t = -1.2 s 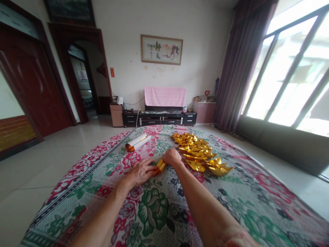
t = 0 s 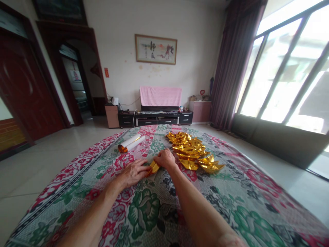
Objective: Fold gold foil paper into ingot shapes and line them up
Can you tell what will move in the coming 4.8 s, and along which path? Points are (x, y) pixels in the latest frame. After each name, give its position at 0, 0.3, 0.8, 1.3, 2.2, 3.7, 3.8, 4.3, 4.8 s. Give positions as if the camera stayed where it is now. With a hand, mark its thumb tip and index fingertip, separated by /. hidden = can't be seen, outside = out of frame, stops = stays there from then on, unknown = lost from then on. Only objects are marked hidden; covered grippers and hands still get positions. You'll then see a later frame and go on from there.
gold foil sheet with white backing: (154, 167) (154, 167) (153, 169) (152, 168) (154, 157) stops
left hand: (146, 172)/(150, 169) (147, 172)/(151, 169) (146, 173)/(150, 169) (146, 165)/(149, 162) (153, 151)/(155, 152) (151, 151)/(150, 153) (151, 151)/(150, 153) (149, 150)/(149, 152) (153, 155)/(151, 150)
right hand: (156, 158)/(158, 158) (158, 155)/(159, 157) (154, 161)/(159, 159) (155, 160)/(159, 157) (159, 147)/(157, 147) (154, 154)/(152, 152) stops

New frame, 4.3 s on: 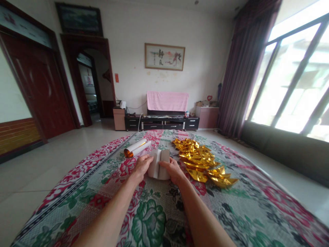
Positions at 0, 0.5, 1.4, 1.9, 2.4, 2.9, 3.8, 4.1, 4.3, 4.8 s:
left hand: (155, 157)/(155, 159) (159, 162)/(157, 156) (157, 162)/(156, 156) (156, 162)/(157, 157) (155, 161)/(153, 151) (156, 165)/(160, 162) (158, 167)/(160, 171) (158, 167)/(163, 168) stops
right hand: (160, 161)/(159, 159) (161, 159)/(159, 157) (161, 159)/(159, 156) (159, 160)/(157, 158) (162, 161)/(162, 156) (163, 164)/(163, 162) (164, 166)/(163, 168) (163, 165)/(162, 167) (164, 165)/(162, 166) (162, 168)/(159, 164)

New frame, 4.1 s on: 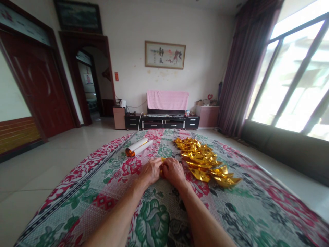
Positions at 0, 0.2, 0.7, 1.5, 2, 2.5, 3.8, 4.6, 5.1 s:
left hand: (160, 166)/(165, 167) (160, 168)/(165, 170) (160, 168)/(165, 169) (162, 170)/(165, 168) (163, 173)/(166, 169) (162, 174)/(166, 166) (155, 158)/(157, 152) (156, 158)/(158, 159) (156, 160)/(160, 161)

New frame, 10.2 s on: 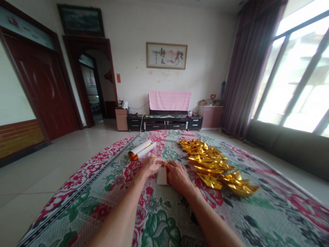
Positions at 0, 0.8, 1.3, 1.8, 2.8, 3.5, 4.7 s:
left hand: (160, 164)/(164, 162) (156, 167)/(165, 161) (151, 182)/(161, 177) (154, 184)/(161, 179) (154, 179)/(164, 175) (162, 180)/(166, 179) (164, 178)/(167, 174)

